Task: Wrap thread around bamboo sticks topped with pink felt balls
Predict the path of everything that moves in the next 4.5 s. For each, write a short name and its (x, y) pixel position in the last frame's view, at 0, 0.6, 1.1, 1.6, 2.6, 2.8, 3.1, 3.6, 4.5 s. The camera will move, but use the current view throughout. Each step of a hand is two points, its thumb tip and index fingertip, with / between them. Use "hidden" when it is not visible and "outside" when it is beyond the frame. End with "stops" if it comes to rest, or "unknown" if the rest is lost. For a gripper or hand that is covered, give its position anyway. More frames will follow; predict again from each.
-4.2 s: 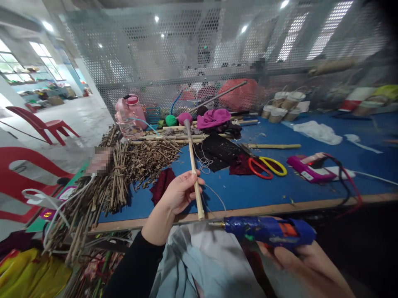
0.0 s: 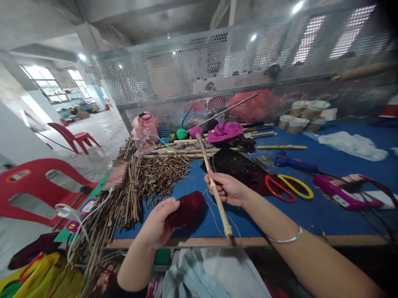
bamboo stick with mauve wrapped tip: (212, 182) (207, 183) (207, 181) (205, 182) (207, 183) (207, 182) (205, 176) (203, 179) (198, 183)
maroon fabric piece: (187, 210) (211, 247) (213, 255) (212, 261) (220, 251) (217, 251) (216, 229) (211, 225) (206, 227)
left hand: (181, 202)/(179, 207) (198, 249)/(202, 237) (216, 257)/(209, 252) (207, 255)/(202, 255) (220, 254)/(194, 213) (214, 248)/(189, 208) (198, 222)/(181, 198) (208, 238)/(216, 224) (201, 239)/(204, 231)
right hand: (207, 171)/(209, 182) (202, 176)/(205, 187) (201, 176)/(206, 186) (199, 175)/(204, 185) (201, 175)/(207, 185) (200, 175)/(206, 185) (199, 177)/(205, 186) (197, 175)/(203, 185) (205, 218)/(201, 215)

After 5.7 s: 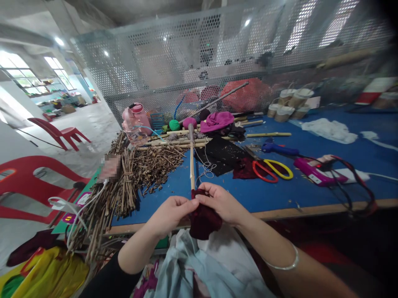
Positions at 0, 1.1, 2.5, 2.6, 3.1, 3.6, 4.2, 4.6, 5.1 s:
maroon fabric piece: (203, 218) (202, 203) (212, 201) (210, 200) (214, 201) (212, 199) (206, 195) (193, 200) (191, 201)
left hand: (198, 201)/(192, 216) (203, 205)/(194, 210) (197, 207)/(204, 220) (198, 207)/(206, 224) (202, 206)/(207, 216) (202, 205)/(201, 206) (203, 201)/(201, 203) (197, 208)/(198, 211) (186, 200)/(192, 204)
right hand: (195, 196)/(198, 196) (200, 214)/(203, 206) (204, 207)/(205, 221) (201, 207)/(205, 222) (204, 207)/(204, 216) (202, 205)/(203, 205) (201, 205)/(200, 199) (200, 221)/(192, 199) (204, 199)/(198, 200)

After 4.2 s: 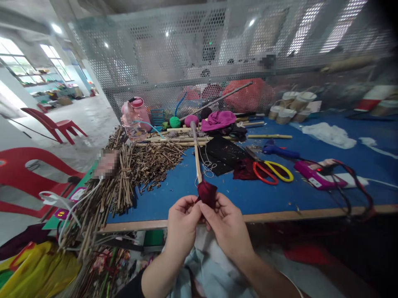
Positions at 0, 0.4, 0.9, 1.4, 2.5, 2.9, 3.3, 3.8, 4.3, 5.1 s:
bamboo stick with mauve wrapped tip: (198, 166) (199, 167) (198, 166) (195, 164) (191, 166) (193, 164) (193, 165) (203, 164) (206, 164) (208, 165)
maroon fabric piece: (207, 195) (193, 200) (191, 201) (195, 200) (195, 208) (196, 206) (199, 207) (212, 205) (216, 208) (223, 203)
left hand: (203, 201)/(201, 202) (197, 208)/(198, 211) (187, 199)/(192, 203) (192, 202)/(195, 208) (193, 209)/(186, 203) (195, 208)/(193, 202) (194, 209)/(192, 200) (209, 195)/(213, 196) (222, 197)/(222, 195) (227, 197)/(220, 200)
right hand: (202, 205)/(200, 198) (201, 221)/(192, 198) (205, 198)/(198, 200) (194, 194)/(193, 202) (193, 198)/(196, 195) (187, 197)/(192, 192) (193, 205)/(192, 203) (208, 200)/(209, 204) (209, 198)/(213, 191) (218, 209)/(223, 211)

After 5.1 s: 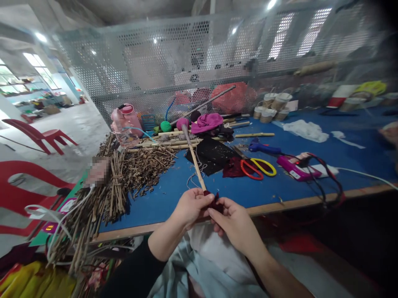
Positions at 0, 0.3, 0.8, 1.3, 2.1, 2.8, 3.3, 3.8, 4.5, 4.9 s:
bamboo stick with mauve wrapped tip: (197, 166) (194, 166) (196, 165) (190, 168) (185, 171) stops
blue hot glue gun: (264, 148) (264, 148) (264, 148) (264, 148) (264, 148) (269, 132) (220, 198) (213, 198) (215, 197) (252, 167)
maroon fabric piece: (211, 201) (207, 206) (207, 201) (194, 201) (192, 210) stops
left hand: (215, 195)/(209, 198) (201, 189)/(203, 186) (212, 189)/(209, 192) (200, 208)/(189, 205) (191, 206)/(187, 208) (190, 206)/(189, 206) (187, 207)/(190, 203) stops
right hand: (207, 207)/(213, 209) (202, 203)/(206, 206) (208, 203)/(213, 210) (191, 200)/(199, 203) (231, 163)/(231, 159) (261, 138)/(256, 142) (228, 202)/(228, 210) (220, 199)/(218, 206) (221, 201)/(211, 197) (253, 173)/(250, 163)

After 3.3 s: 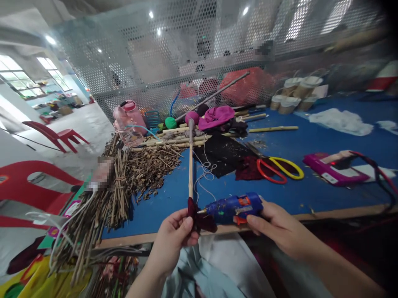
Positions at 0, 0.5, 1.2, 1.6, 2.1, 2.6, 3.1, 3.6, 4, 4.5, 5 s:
bamboo stick with mauve wrapped tip: (191, 171) (190, 171) (190, 170) (191, 171) (189, 171) (187, 171) (188, 169) (186, 170) (185, 169) (184, 169) (181, 168)
blue hot glue gun: (234, 208) (225, 207) (227, 206) (275, 170) (278, 125) (280, 135) stops
maroon fabric piece: (200, 219) (200, 218) (200, 217) (201, 218) (200, 218) (198, 217) (197, 216) (196, 214) (192, 212) (185, 212) (172, 207)
right hand: (245, 216)/(244, 224) (234, 210)/(232, 218) (235, 213)/(222, 206) (276, 179)/(271, 165) (288, 129)/(289, 113) unknown

